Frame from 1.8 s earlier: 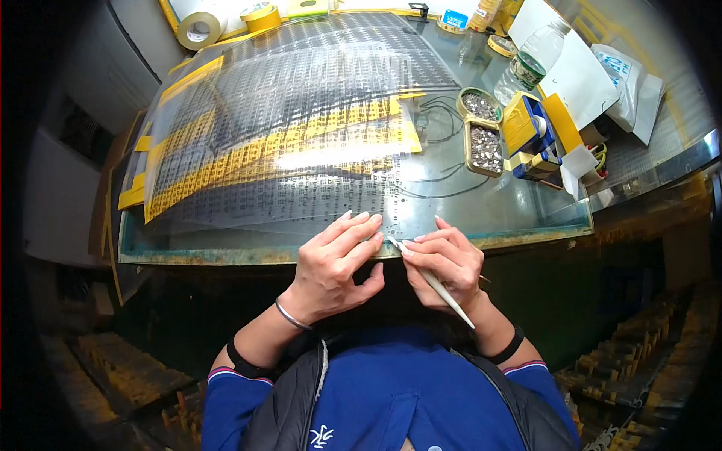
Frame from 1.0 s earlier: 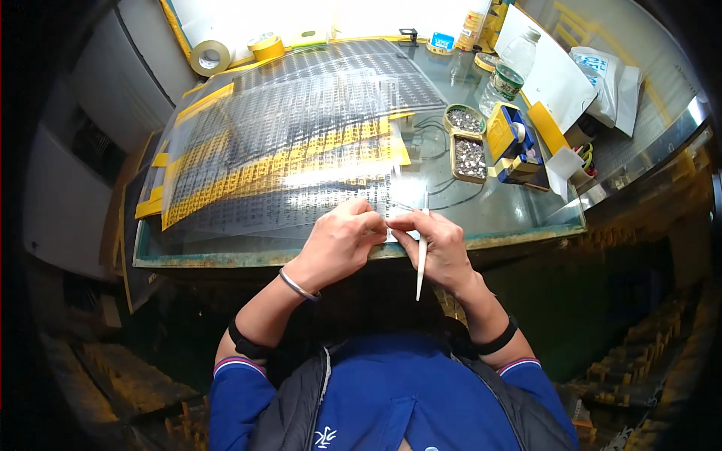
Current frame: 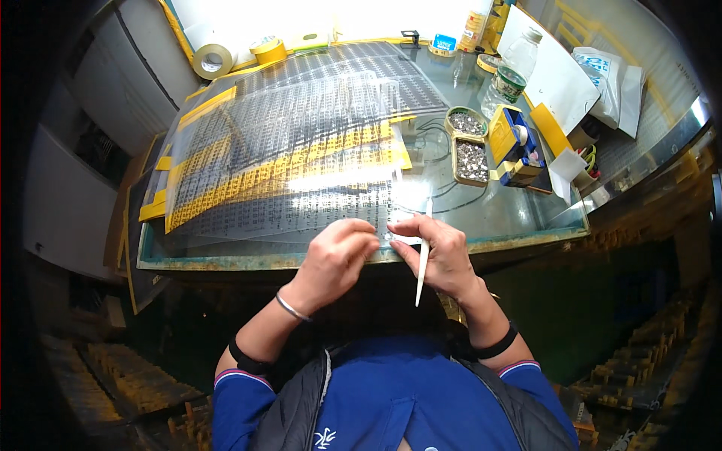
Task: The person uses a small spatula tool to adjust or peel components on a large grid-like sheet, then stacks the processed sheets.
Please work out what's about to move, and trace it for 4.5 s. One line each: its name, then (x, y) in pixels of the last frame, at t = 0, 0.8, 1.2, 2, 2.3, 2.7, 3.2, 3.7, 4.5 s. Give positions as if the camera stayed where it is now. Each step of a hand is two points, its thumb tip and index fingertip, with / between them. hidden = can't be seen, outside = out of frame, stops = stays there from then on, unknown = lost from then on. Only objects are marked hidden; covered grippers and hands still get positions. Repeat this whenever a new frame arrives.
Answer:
white pen-shaped spatula knife: (424, 253) (439, 245) (427, 244) (423, 245) (483, 245) (543, 262) (565, 268) (562, 270) (445, 280)
left hand: (374, 245)/(375, 234) (381, 255)/(380, 249) (384, 243)/(381, 233) (385, 239)/(383, 231) (396, 210)/(398, 195) (468, 142)/(467, 135) (426, 179)/(433, 161) (344, 247)/(347, 233) (379, 272)/(380, 247)
right hand: (397, 243)/(401, 230) (414, 226)/(428, 231) (406, 233)/(416, 227) (404, 234)/(414, 227) (460, 224)/(471, 224) (534, 236)/(537, 240) (565, 245)/(567, 250) (565, 251)/(567, 249) (420, 265)/(417, 257)

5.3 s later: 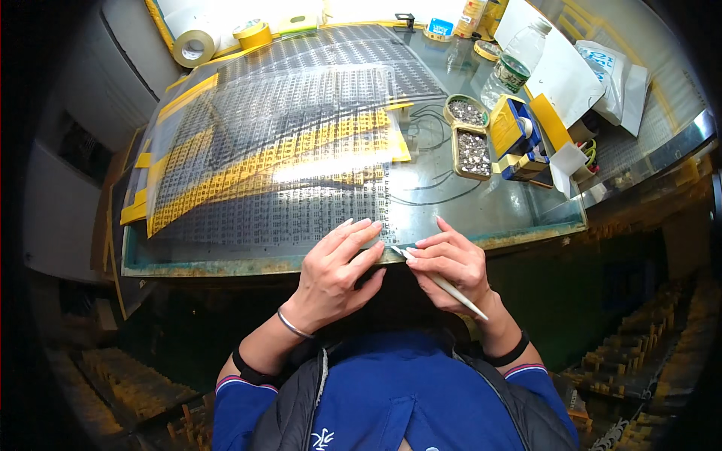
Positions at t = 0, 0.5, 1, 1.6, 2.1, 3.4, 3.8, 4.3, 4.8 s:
white pen-shaped spatula knife: (440, 282) (431, 288) (431, 250) (428, 250) (427, 253) (438, 242) (432, 240) (430, 239) (473, 239)
left hand: (379, 271)/(384, 245) (381, 268)/(381, 244) (384, 240)/(384, 233) (386, 231)/(384, 227) (386, 262)/(388, 243) (387, 251)/(386, 243) (392, 236)/(399, 216) (391, 235)/(389, 225) (399, 224)/(398, 207)
right hand: (417, 270)/(414, 263) (411, 266)/(409, 261) (406, 231)/(406, 222) (405, 236)/(407, 226) (400, 241)/(405, 229) (410, 228)/(430, 229) (410, 227)/(427, 228) (408, 229)/(423, 229) (451, 218)/(465, 220)

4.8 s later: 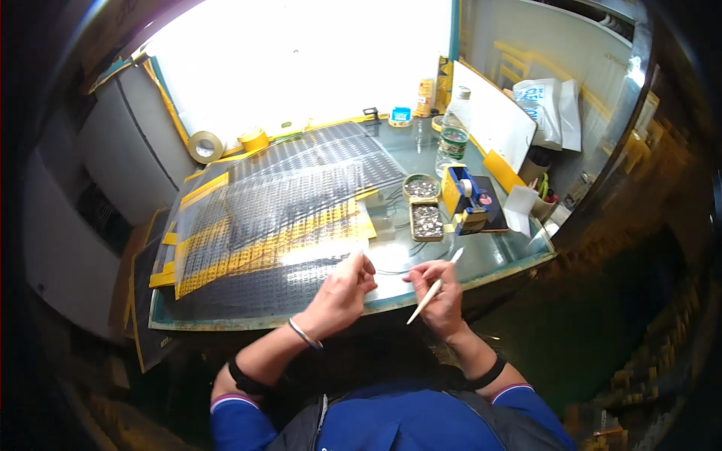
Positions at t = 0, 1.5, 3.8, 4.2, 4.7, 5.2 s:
white pen-shaped spatula knife: (434, 289) (553, 298) (420, 319) (413, 320) (405, 325) (394, 334)
clear film sheet with black grid print: (282, 282) (283, 279) (306, 203) stops
left hand: (372, 286)/(368, 272) (364, 324)/(357, 275) (365, 327)/(362, 295) (363, 323)/(360, 298) (363, 322)/(357, 300) (366, 321)/(359, 304)
right hand: (413, 275)/(424, 274) (548, 276)/(552, 273) (401, 311)/(395, 301) (392, 315)/(387, 305) (385, 315)/(381, 307) (381, 316)/(376, 311)

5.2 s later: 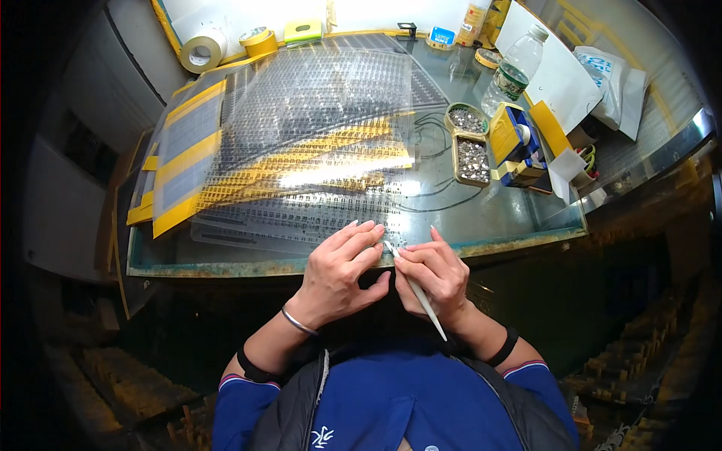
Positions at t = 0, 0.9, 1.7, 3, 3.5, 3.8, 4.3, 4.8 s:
white pen-shaped spatula knife: (417, 292) (424, 257) (423, 256) (435, 244) (413, 246) (414, 243) (441, 245) (576, 277)
left hand: (384, 272)/(380, 251) (383, 241)/(384, 233) (384, 263)/(382, 246) (383, 259)/(382, 250) (383, 242)/(378, 238) (383, 242)/(381, 235) (366, 235)/(362, 232) (344, 226)/(339, 220)
right hand: (404, 268)/(401, 262) (394, 249)/(405, 231) (397, 241)/(403, 236) (410, 231)/(423, 232) (396, 237)/(407, 228) (398, 237)/(409, 227) (424, 235)/(432, 234) (576, 254)/(580, 262)

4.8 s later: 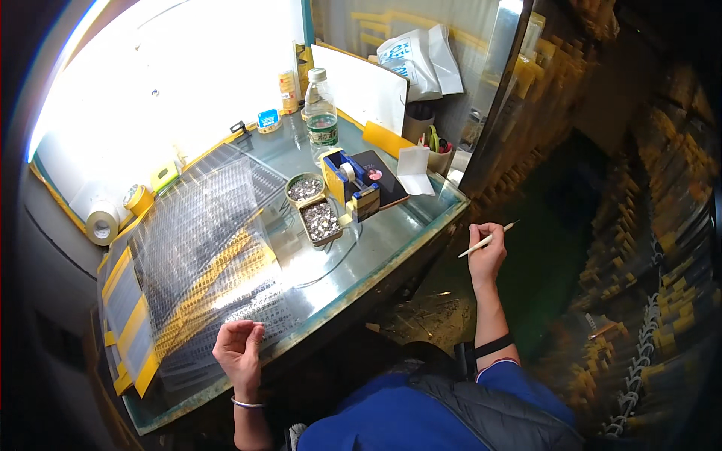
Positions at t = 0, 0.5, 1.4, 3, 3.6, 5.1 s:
white pen-shaped spatula knife: (485, 241) (473, 245) (360, 266) hidden (352, 269) (360, 266)
left hand: (257, 327)/(250, 326) (254, 325)/(252, 324) (311, 216)/(309, 212) (310, 200)/(309, 190) (275, 291)/(271, 288) (320, 361)/(318, 357)
right hand: (472, 224)/(480, 227) (457, 225)/(463, 224) (329, 262)/(333, 261) unknown

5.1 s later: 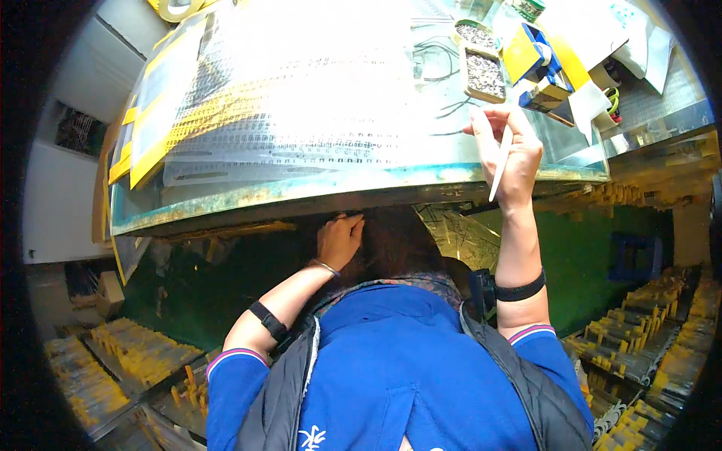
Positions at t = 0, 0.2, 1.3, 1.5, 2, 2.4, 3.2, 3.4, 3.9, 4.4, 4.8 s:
white pen-shaped spatula knife: (503, 152) (505, 152) (500, 150) (500, 151) (510, 156) (479, 198) (469, 206) (469, 204) (462, 206) (451, 173) (449, 176)
left hand: (362, 222)/(361, 216) (365, 220)/(364, 216) (478, 63)/(472, 59) (480, 64)/(477, 61) (418, 149)/(428, 132) (372, 214)/(378, 168) (384, 202)/(395, 172) (384, 200)/(394, 174) (391, 197)/(392, 177) (398, 171)/(397, 161) (396, 166)/(397, 158)
right hand: (474, 115)/(477, 113) (476, 118)/(480, 115) (477, 119)/(484, 121) (477, 119)/(484, 123) (497, 116)/(490, 109) (444, 174)/(446, 159) (438, 194)/(436, 183) (438, 193)/(436, 183) (432, 186)/(431, 180) (416, 161)/(417, 143) (409, 174)/(417, 146)

